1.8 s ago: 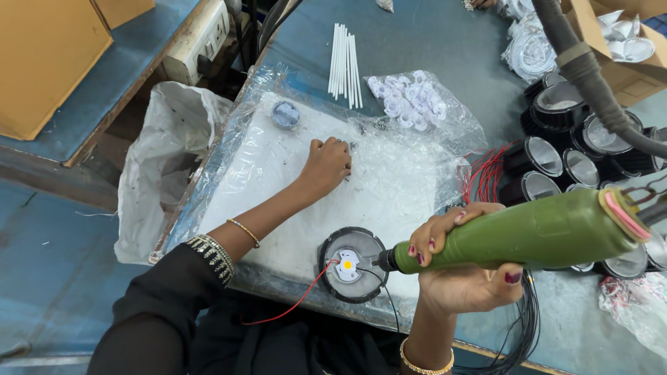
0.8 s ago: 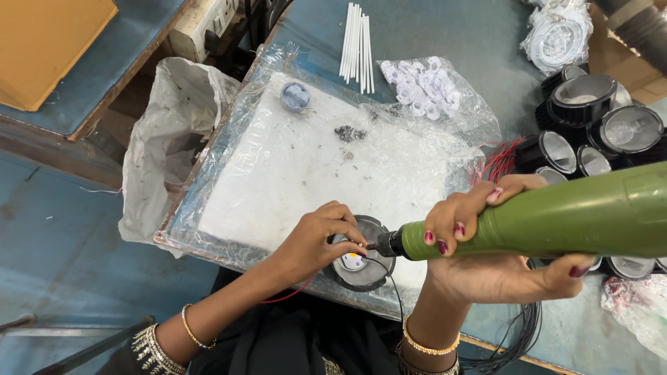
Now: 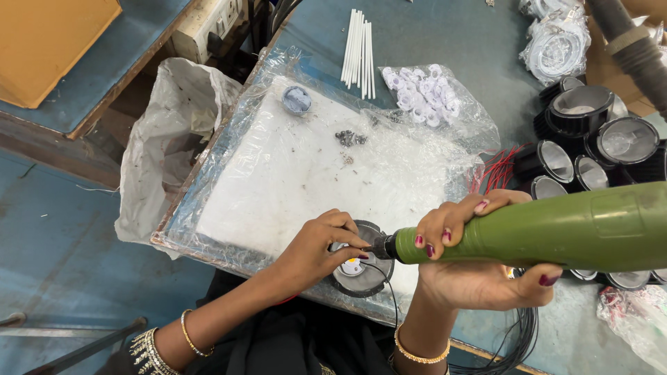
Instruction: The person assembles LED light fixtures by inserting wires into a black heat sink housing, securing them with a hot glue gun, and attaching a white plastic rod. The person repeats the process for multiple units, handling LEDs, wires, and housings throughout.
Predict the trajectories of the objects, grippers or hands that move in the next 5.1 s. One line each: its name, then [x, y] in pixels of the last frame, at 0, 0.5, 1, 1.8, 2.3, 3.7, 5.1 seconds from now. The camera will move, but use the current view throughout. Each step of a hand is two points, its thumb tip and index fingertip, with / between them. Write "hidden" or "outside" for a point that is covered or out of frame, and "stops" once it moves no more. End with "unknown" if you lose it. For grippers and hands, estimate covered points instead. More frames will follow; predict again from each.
green electric screwdriver: [552, 229] [507, 228] [470, 229] [451, 226] [467, 236] [506, 262] [502, 292]
left hand: [362, 258]/[369, 249] [355, 254]/[354, 249] [348, 249]/[349, 251] [323, 238]/[348, 225] [333, 299]/[347, 215] [335, 292]/[348, 223] [337, 289]/[351, 219]
right hand: [572, 280]/[485, 222] [516, 263]/[462, 212] [466, 258]/[429, 213] [444, 251]/[412, 209] [445, 252]/[416, 212] [428, 243]/[442, 230] [431, 238]/[448, 240]

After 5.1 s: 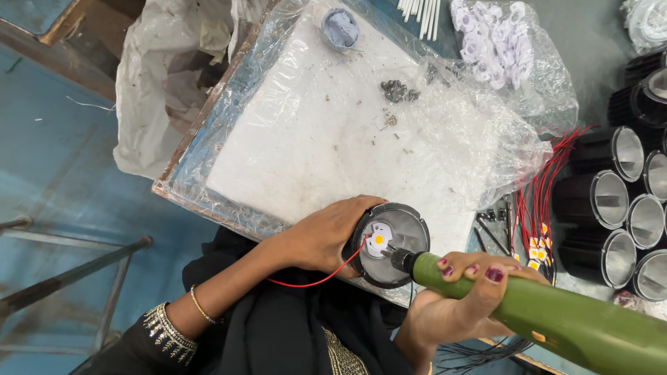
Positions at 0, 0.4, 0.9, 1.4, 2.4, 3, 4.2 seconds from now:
green electric screwdriver: [542, 316] [516, 285] [559, 326] outside hidden hidden hidden
black heat sink housing with LED: [389, 245] [391, 242] [392, 249] [385, 259] [383, 233] [379, 207] [385, 239]
red lead wire: [321, 280] [327, 280] [327, 283] [320, 298] [362, 285] [395, 226] [398, 217]
black lead wire: hidden hidden hidden [410, 302] [373, 285] [368, 269] [370, 295]
left hand: [357, 277]/[385, 203] [363, 276]/[387, 200] [361, 281]/[389, 207] [348, 286]/[383, 215] [381, 231]/[389, 169] [371, 171]/[377, 154] [367, 203]/[401, 187]
right hand: [496, 266]/[512, 267] [503, 267]/[512, 268] [493, 275]/[523, 274] outside [412, 257]/[419, 245] [405, 257]/[389, 265] [397, 255]/[417, 223]

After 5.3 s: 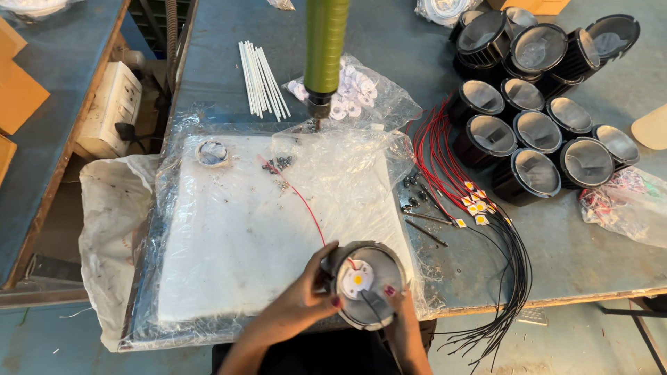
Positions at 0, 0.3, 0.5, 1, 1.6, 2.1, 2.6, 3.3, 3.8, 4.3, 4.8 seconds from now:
black heat sink housing with LED: [365, 283] [337, 276] [334, 271] [336, 272] [337, 270] [335, 267] [336, 269] [347, 287] [344, 304] [308, 285] [299, 270]
red lead wire: [302, 200] [299, 188] [295, 187] [299, 185] [300, 183] [300, 184] [300, 184] [301, 199] [327, 197] [355, 208] [359, 188]
black lead wire: [381, 328] [345, 311] [347, 306] [386, 285] [355, 290] [357, 291] [354, 288] [355, 335] [330, 244] [337, 234] [307, 239]
left hand: [338, 294]/[331, 247] [321, 277]/[307, 245] [314, 271]/[308, 246] [317, 275]/[316, 244] [316, 273]/[318, 243] [312, 268]/[314, 246] [317, 274]/[316, 244] [354, 322]/[337, 255] [332, 339]/[343, 276] [284, 262]/[300, 246] [263, 253]/[291, 247]
right hand: [397, 291]/[390, 275] [356, 339]/[363, 281] [369, 331]/[339, 322] [426, 294]/[417, 292] [371, 307]/[379, 330] [372, 309]/[380, 331] [366, 303]/[372, 324] [371, 303]/[365, 302] [342, 258]/[329, 254] [331, 247]/[323, 241] [332, 228]/[330, 224]

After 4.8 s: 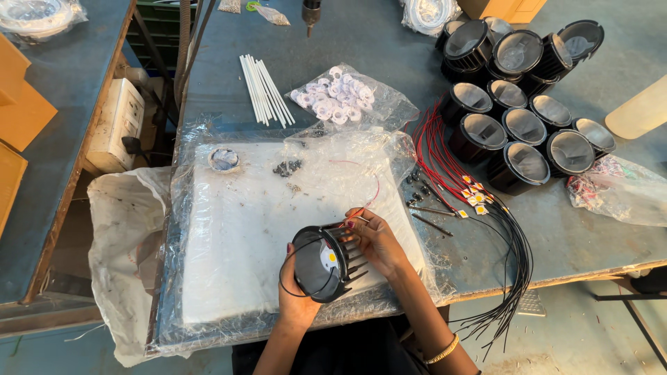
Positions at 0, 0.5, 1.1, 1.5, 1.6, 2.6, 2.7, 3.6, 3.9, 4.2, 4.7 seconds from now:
black heat sink housing with LED: [325, 262] [321, 260] [334, 261] [342, 260] [343, 260] [352, 264] [351, 265] [358, 268] [360, 270] [369, 242] [351, 244]
red lead wire: [375, 182] [396, 192] [362, 191] [365, 188] [366, 190] [367, 188] [367, 188] [371, 193] [371, 190] [400, 171] [397, 188]
black lead wire: [328, 233] [369, 211] [399, 214] [409, 214] [409, 214] [416, 219] [416, 219] [412, 212] [387, 200] [435, 203] [377, 234]
left hand: [289, 248]/[316, 241] [307, 268]/[313, 247] [333, 283]/[322, 230] [339, 277]/[330, 231] [340, 277]/[332, 230] [336, 270]/[335, 233] [335, 266]/[334, 233] [350, 259]/[339, 238] [346, 268]/[337, 244] [351, 256]/[355, 232] [359, 296]/[350, 270]
right hand: [352, 221]/[350, 217] [397, 200]/[395, 200] [368, 215]/[360, 223] [374, 215]/[369, 222] [376, 215]/[370, 223] [384, 218]/[376, 224] [384, 218]/[376, 224] [375, 216]/[365, 223] [359, 218]/[348, 224] [379, 206]/[372, 199] [382, 236]/[376, 224]

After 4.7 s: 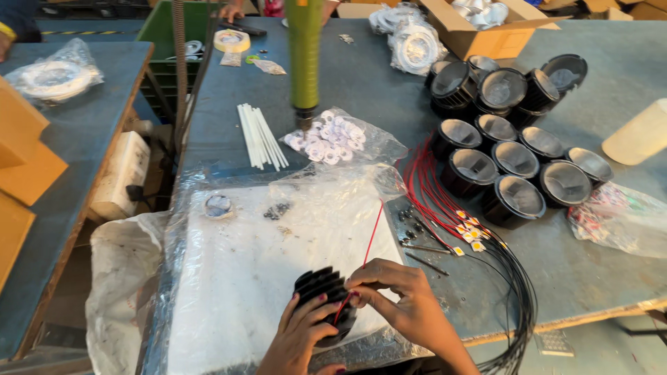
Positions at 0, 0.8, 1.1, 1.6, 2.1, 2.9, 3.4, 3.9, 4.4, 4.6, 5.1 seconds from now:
thin white plastic tube: hidden hidden hidden [247, 173] [247, 209] [296, 229] [346, 192] [422, 125] [378, 200] [396, 203] [413, 239]
red lead wire: [370, 242] [433, 279] [406, 283] [322, 274] [318, 281] [353, 345] [360, 341] [367, 291] [344, 297] [339, 310] [343, 320]
black lead wire: [350, 292] [384, 290] hidden hidden hidden hidden hidden hidden hidden hidden hidden
left hand: [343, 355]/[331, 327] [257, 150]/[253, 148] [262, 160]/[259, 163] [267, 226]/[277, 227] [276, 244]/[286, 247] [316, 281]/[321, 283] [338, 297]/[344, 286] [352, 322]/[363, 305] [338, 308]/[342, 293] [340, 324]/[346, 311] [346, 335]/[350, 322]
right hand: [355, 294]/[350, 281] [404, 291]/[397, 283] [406, 283]/[397, 287] [342, 306]/[352, 327] [331, 314]/[344, 335] [334, 322]/[344, 346] [347, 300]/[347, 303] [370, 240]/[359, 248] [348, 291]/[341, 285] [345, 298]/[335, 293] [348, 325]/[340, 317]

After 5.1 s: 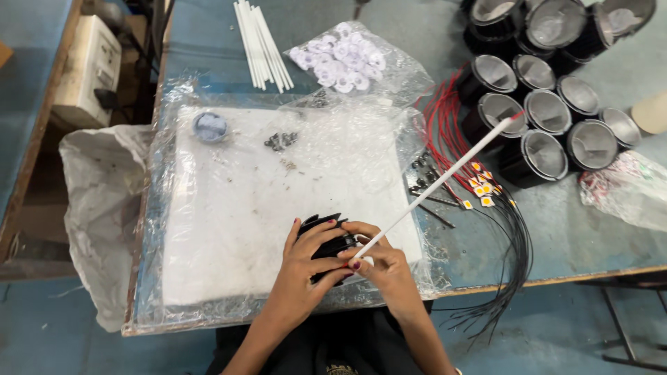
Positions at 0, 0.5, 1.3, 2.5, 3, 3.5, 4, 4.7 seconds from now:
black heat sink housing with LED: [325, 250] [320, 244] [312, 237] [330, 266] [373, 283] [358, 294] [289, 318] [311, 316]
thin white plastic tube: [432, 187] [487, 242] [432, 291] [436, 210] [332, 181] [340, 193] [336, 213] [386, 232]
left hand: [349, 274]/[354, 263] [349, 293]/[313, 211] [347, 286]/[321, 217] [353, 291]/[325, 217] [345, 267]/[349, 238] [341, 261]/[338, 236] [275, 277]/[285, 263] [299, 289]/[305, 271]
right hand: [353, 266]/[343, 257] [374, 267]/[365, 260] [360, 276]/[368, 268] [373, 279]/[368, 251] [404, 266]/[391, 227] [371, 287]/[374, 236] [360, 200]/[339, 185] [455, 186]/[451, 186]

